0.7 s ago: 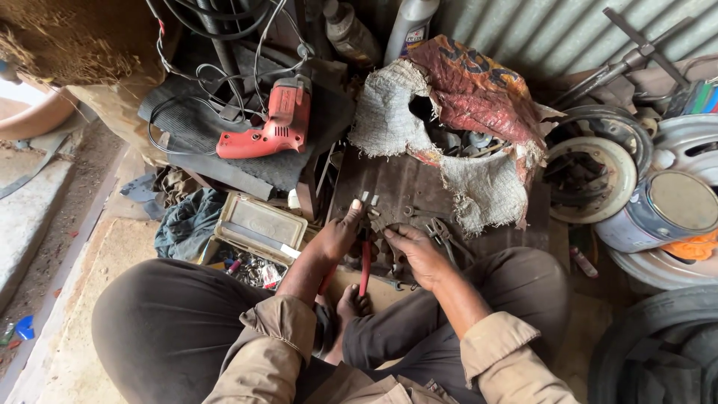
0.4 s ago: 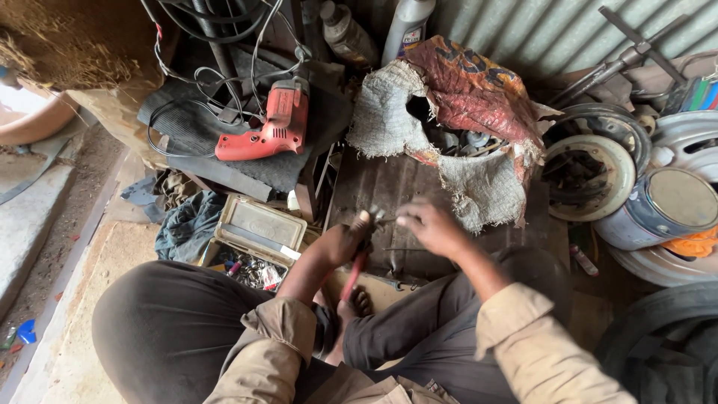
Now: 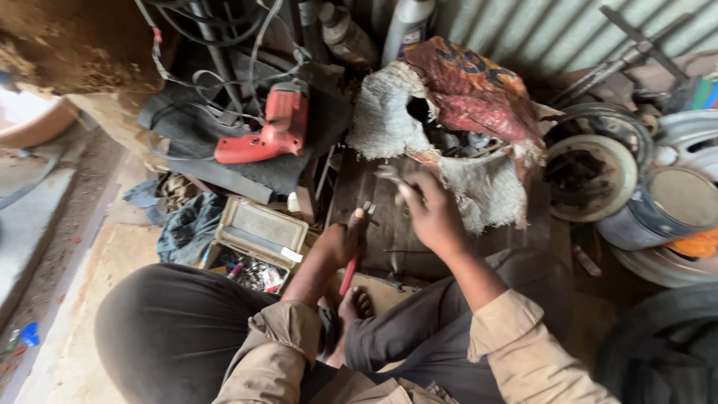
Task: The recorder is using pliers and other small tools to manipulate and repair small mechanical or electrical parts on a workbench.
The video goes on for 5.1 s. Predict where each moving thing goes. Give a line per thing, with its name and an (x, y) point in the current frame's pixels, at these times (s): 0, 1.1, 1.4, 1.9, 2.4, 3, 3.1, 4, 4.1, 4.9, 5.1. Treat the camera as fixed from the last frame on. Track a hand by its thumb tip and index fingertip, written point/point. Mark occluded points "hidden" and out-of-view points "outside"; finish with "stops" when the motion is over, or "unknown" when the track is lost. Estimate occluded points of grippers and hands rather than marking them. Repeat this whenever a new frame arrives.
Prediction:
red-handled pliers: (358, 240) (365, 242) (365, 240) (371, 243) (377, 238) (361, 239) (362, 239) (365, 240) (366, 241) (357, 241) (359, 232)
small metal spanner: (393, 182) (388, 217) (394, 216) (395, 211) (403, 209) (394, 215) (389, 215) (383, 228) (384, 228) (400, 206) (410, 230)
left hand: (362, 209)/(359, 243) (369, 218)/(367, 249) (367, 218)/(367, 249) (377, 238)/(364, 250) (374, 216)/(368, 247) (355, 221)/(353, 224) (350, 210)/(365, 235) (358, 210)/(363, 227) (359, 211)/(360, 229) (362, 211)/(353, 243) (350, 203)/(363, 234)
right hand: (398, 189)/(399, 186) (379, 223)/(380, 234) (379, 225)/(382, 225) (386, 224)/(385, 224) (392, 219)/(390, 222) (396, 225)/(396, 215) (393, 224)/(391, 219) (379, 232)/(377, 230) (380, 232)/(377, 229) (408, 215)/(403, 213) (411, 228)/(405, 224)

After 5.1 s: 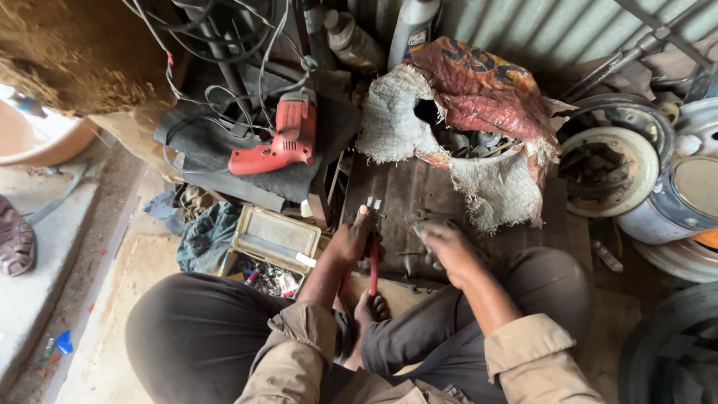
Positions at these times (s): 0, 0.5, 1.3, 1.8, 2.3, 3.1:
red-handled pliers: (372, 236) (374, 237) (377, 239) (377, 254) (372, 239) (377, 245)
small metal spanner: (423, 233) (392, 234) (393, 244) (413, 218) (396, 256) (404, 223)
left hand: (364, 207)/(376, 238) (362, 205)/(384, 239) (370, 213)/(370, 239) (387, 227)/(381, 259) (374, 216)/(368, 250) (379, 216)/(381, 250)
right hand: (424, 232)/(418, 227) (403, 241)/(400, 246) (400, 248)/(393, 248) (433, 193)/(430, 197) (380, 253)/(373, 249) (413, 228)/(416, 227)

